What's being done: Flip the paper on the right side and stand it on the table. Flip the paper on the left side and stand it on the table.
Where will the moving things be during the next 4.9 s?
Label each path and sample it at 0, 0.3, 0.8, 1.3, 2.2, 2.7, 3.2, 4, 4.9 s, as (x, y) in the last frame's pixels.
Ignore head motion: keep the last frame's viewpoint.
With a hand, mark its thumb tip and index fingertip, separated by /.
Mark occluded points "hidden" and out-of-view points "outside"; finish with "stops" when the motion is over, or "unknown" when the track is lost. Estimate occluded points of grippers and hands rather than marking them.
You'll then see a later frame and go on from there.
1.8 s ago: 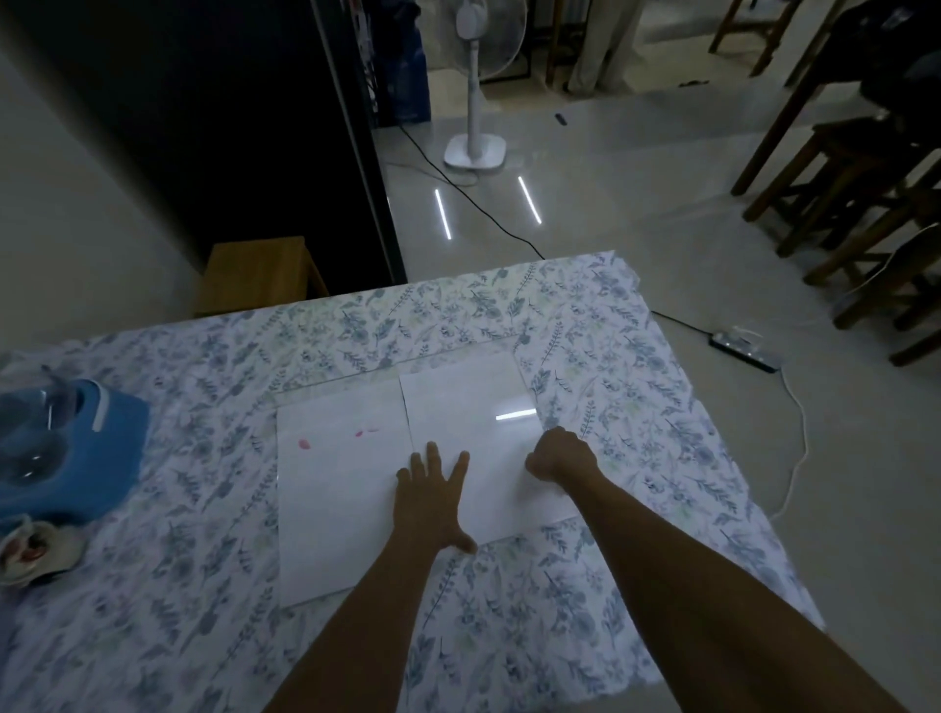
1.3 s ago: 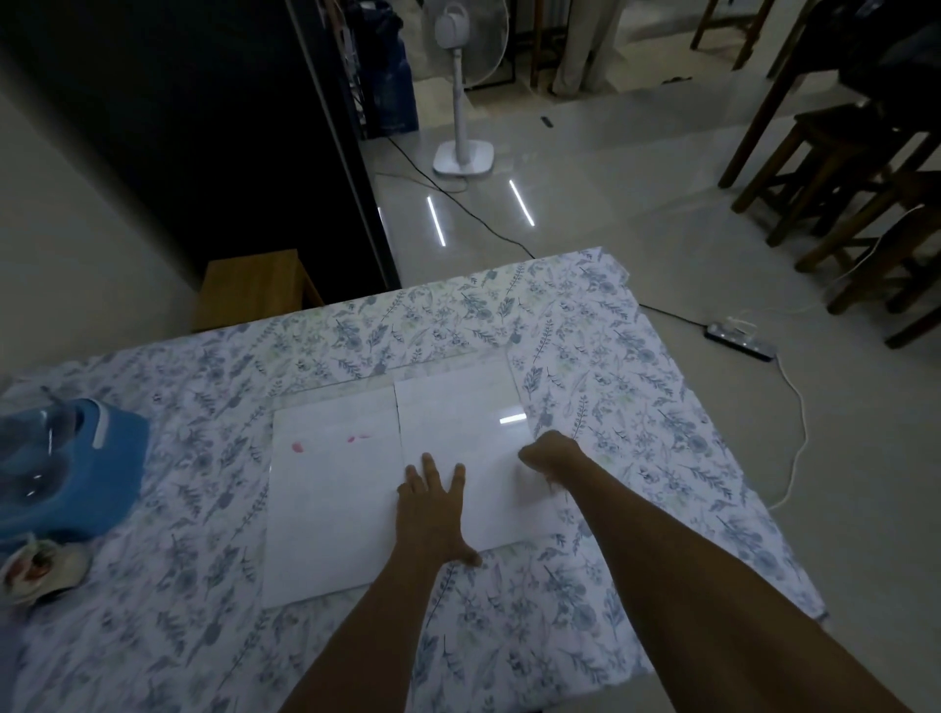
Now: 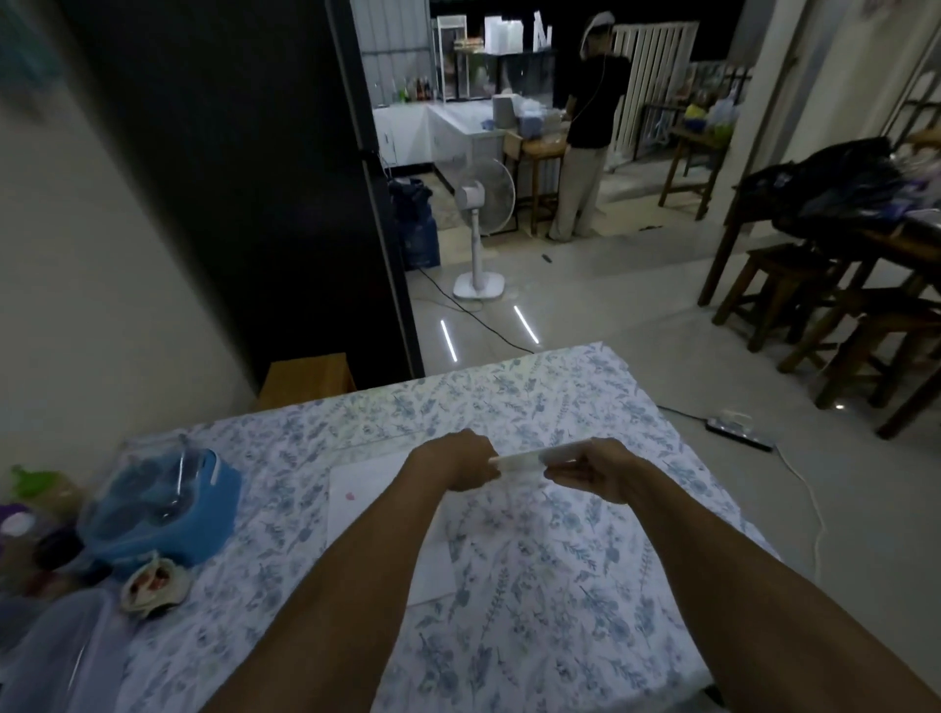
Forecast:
Thai food menu stand: (515, 470) (501, 448) (491, 426) stops
Chinese food menu stand: (382, 522) (382, 522) (382, 522) (382, 522) (382, 522) (387, 529) (334, 483) (319, 456) (326, 440)
left hand: (495, 469)/(483, 470) (487, 429)/(471, 424) (483, 395)/(462, 373) (481, 396)/(465, 345) (330, 513)/(302, 456) (353, 591)/(319, 560) (234, 520)/(249, 510) (232, 432)/(230, 438) (258, 407)/(250, 398)
right hand: (559, 462)/(550, 467) (552, 434)/(552, 434) (539, 409)/(538, 401) (539, 418)/(539, 406) (428, 517)/(441, 498) (425, 560)/(449, 543) (396, 486)/(380, 481) (369, 409)/(375, 422) (384, 416)/(383, 417)

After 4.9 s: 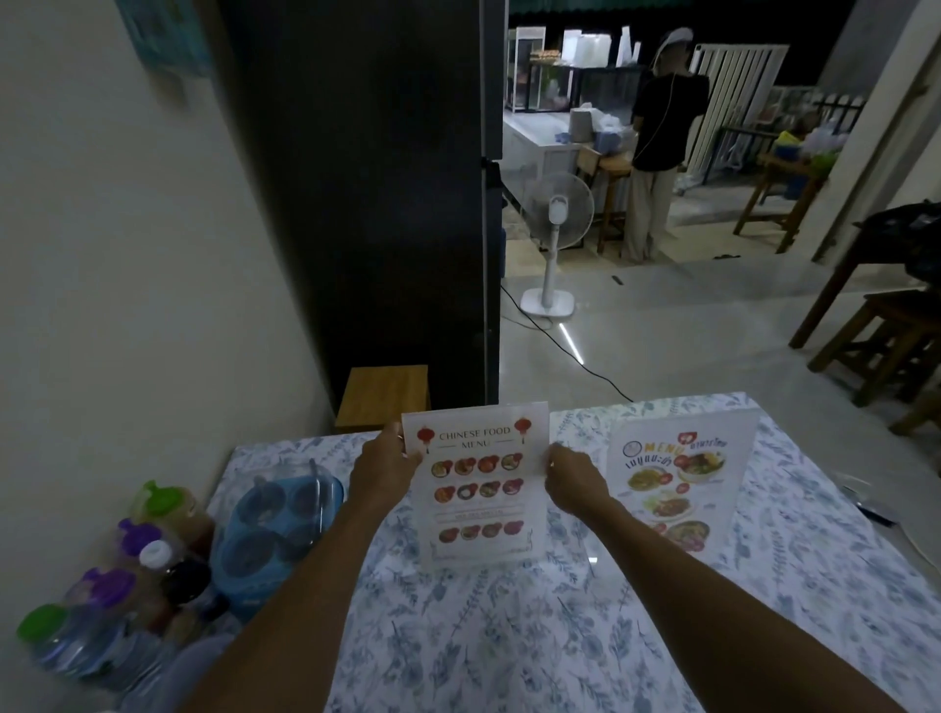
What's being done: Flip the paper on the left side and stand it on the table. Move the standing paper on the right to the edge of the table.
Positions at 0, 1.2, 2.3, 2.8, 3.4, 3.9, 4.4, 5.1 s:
Thai food menu stand: (673, 492) (673, 492) (665, 489) (668, 478) (748, 365) (722, 357) stops
left hand: (424, 449)/(411, 435) (600, 522)/(548, 506) (620, 533)/(601, 533) (624, 522)/(610, 519) (712, 398)/(703, 403) (693, 396)/(677, 403) (687, 400)/(672, 400) (659, 450)/(631, 441)
right hand: (552, 471)/(547, 470) (679, 539)/(681, 548) (706, 533)/(713, 527) (713, 511)/(715, 512) (776, 392)/(786, 393) (755, 397)/(767, 393) (771, 405)/(780, 404) (710, 460)/(717, 459)

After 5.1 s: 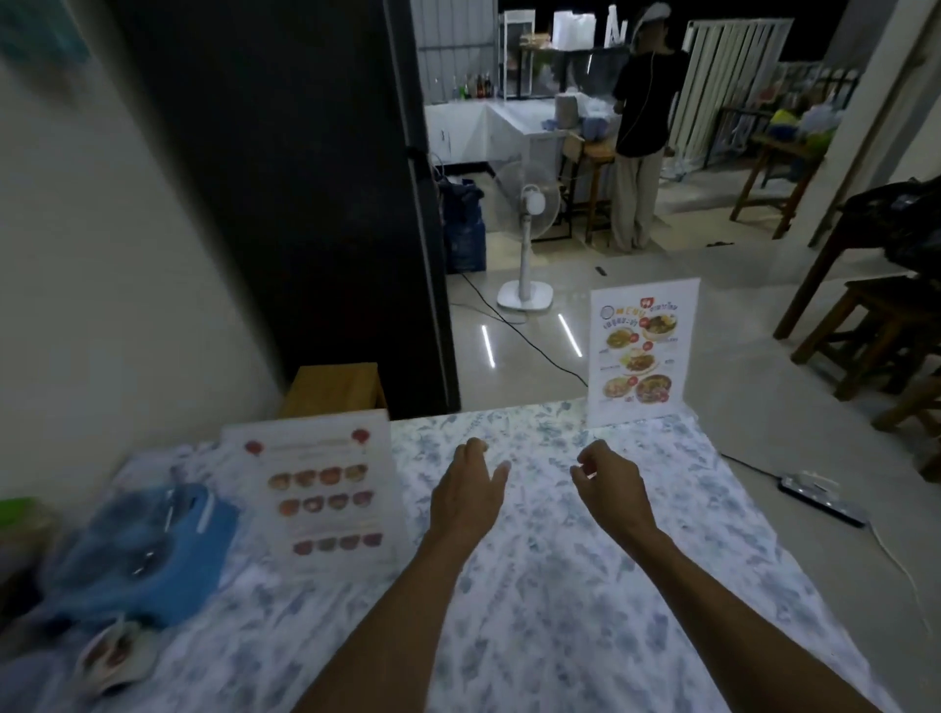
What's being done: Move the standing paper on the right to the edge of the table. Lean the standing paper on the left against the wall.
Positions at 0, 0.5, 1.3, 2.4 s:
Chinese food menu stand: (324, 497) (324, 497) (325, 431) (131, 404)
left hand: (507, 458)/(487, 447) (273, 550)/(241, 534) (277, 463)/(272, 447) (95, 439)/(94, 446)
right hand: (574, 468)/(581, 467) (415, 553)/(433, 531) (390, 482)/(387, 473) (193, 442)/(198, 440)

